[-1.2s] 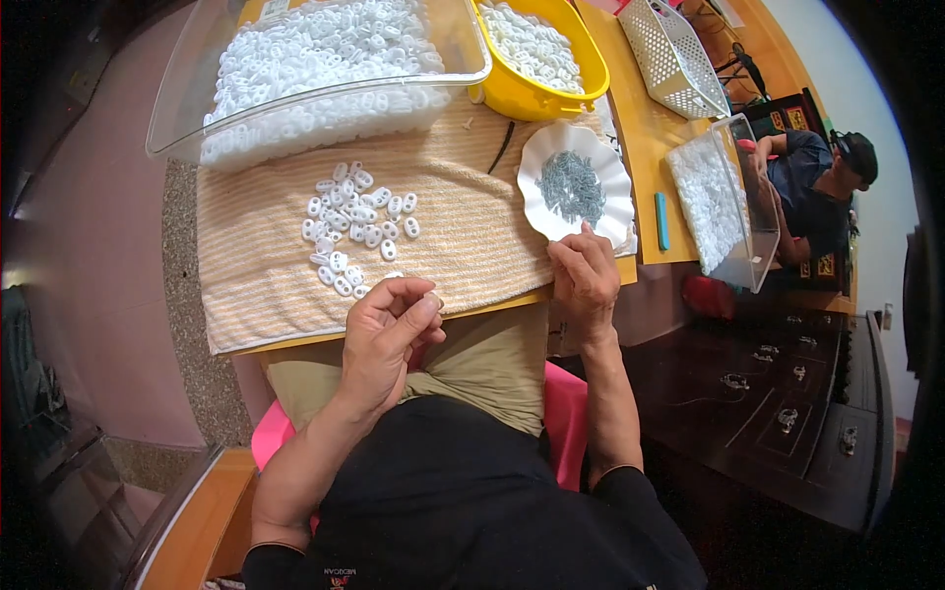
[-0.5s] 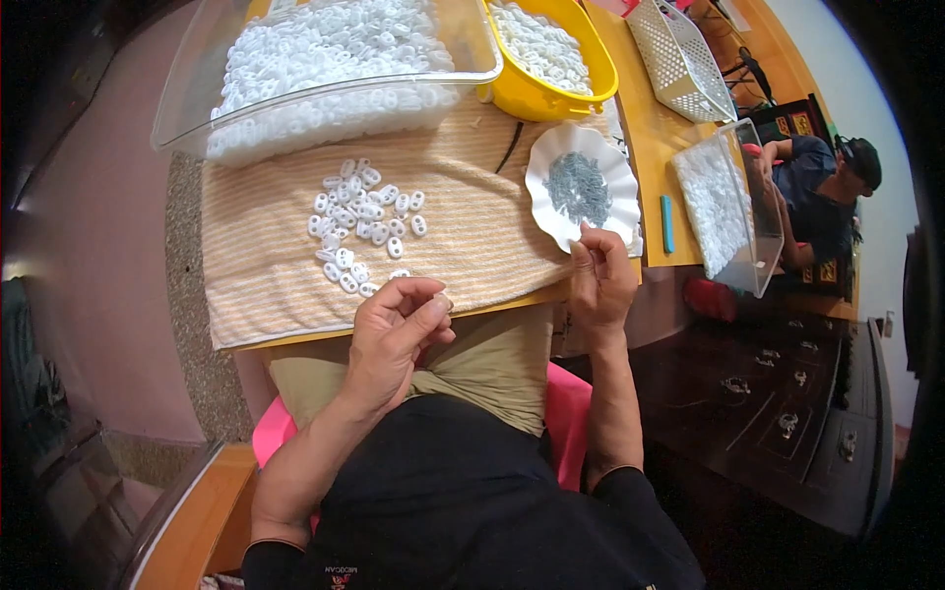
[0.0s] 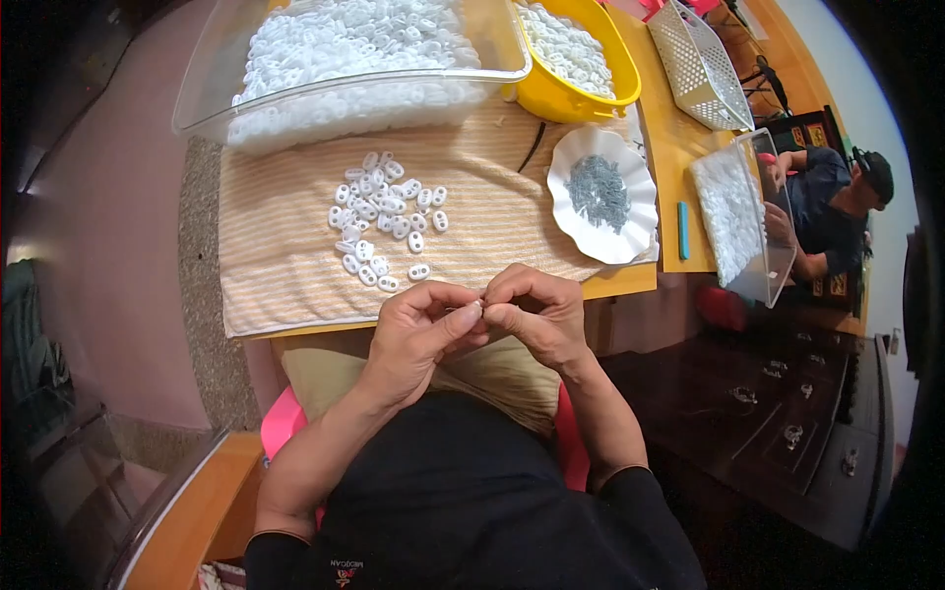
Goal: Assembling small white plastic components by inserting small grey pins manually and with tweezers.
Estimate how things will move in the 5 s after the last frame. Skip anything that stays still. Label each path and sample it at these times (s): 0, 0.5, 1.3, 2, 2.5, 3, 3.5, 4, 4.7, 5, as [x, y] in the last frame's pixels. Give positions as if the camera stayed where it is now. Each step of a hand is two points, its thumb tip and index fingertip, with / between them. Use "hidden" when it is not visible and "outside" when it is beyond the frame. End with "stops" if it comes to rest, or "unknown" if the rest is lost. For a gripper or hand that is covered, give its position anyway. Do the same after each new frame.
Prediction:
small white plastic insert with two holes: [480, 304] [475, 311] [472, 296] [469, 296] [469, 297] [471, 298] [468, 300] [465, 296] [457, 287] [448, 280]
small grey metal pin: [484, 304] [483, 300] [480, 295] [480, 296] [479, 297] [481, 298] hidden hidden [470, 284] [460, 275]
left hand: [469, 309]/[472, 297] [468, 316]/[470, 307] [461, 302]/[468, 287] [459, 302]/[463, 287] [461, 301]/[465, 288] [463, 303]/[467, 290] [465, 309]/[467, 296] [462, 302]/[466, 292] [454, 295]/[456, 281] [442, 287]/[445, 273]
right hand: [491, 311]/[494, 304] [483, 325]/[483, 316] [487, 300]/[483, 292] [487, 299]/[486, 292] [485, 301]/[482, 294] [485, 301]/[482, 296] [482, 303]/[478, 299] [479, 300]/[476, 299] [494, 264]/[483, 255] [453, 232]/[456, 216]

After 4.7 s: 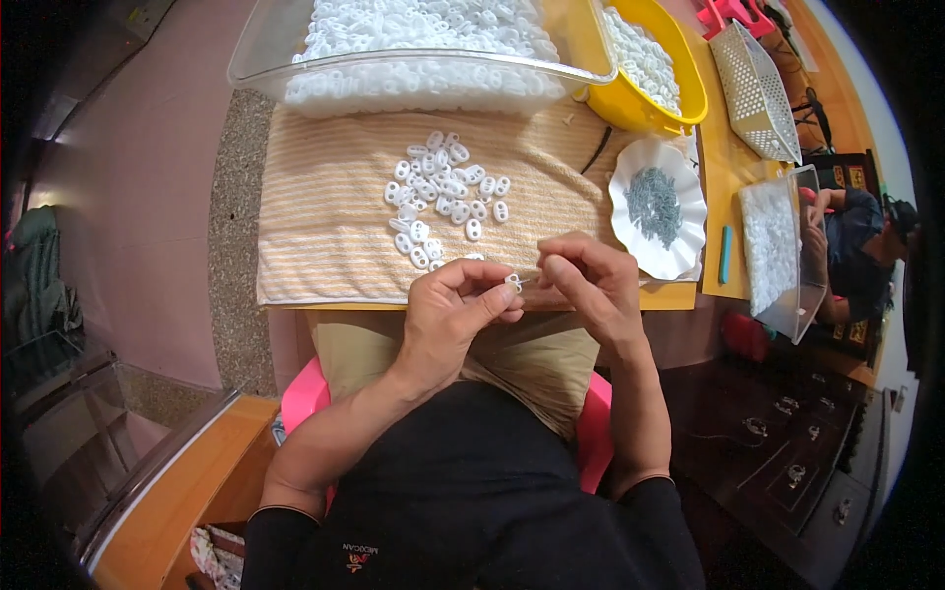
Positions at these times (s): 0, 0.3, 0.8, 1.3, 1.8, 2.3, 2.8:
small white plastic insert with two holes: [512, 282] [505, 273] [503, 272] [501, 271] stops
small grey metal pin: [526, 280] [518, 270] [516, 268] [514, 266] stops
white oval plastic shell: [501, 211] [503, 211] hidden hidden hidden [522, 250] [516, 258]
right hand: [552, 263]/[540, 253] [512, 224]/[516, 209] [509, 229]/[511, 221] [547, 243]/[543, 230] [548, 240]/[534, 230] [529, 265]/[524, 237] [520, 273]/[510, 245]

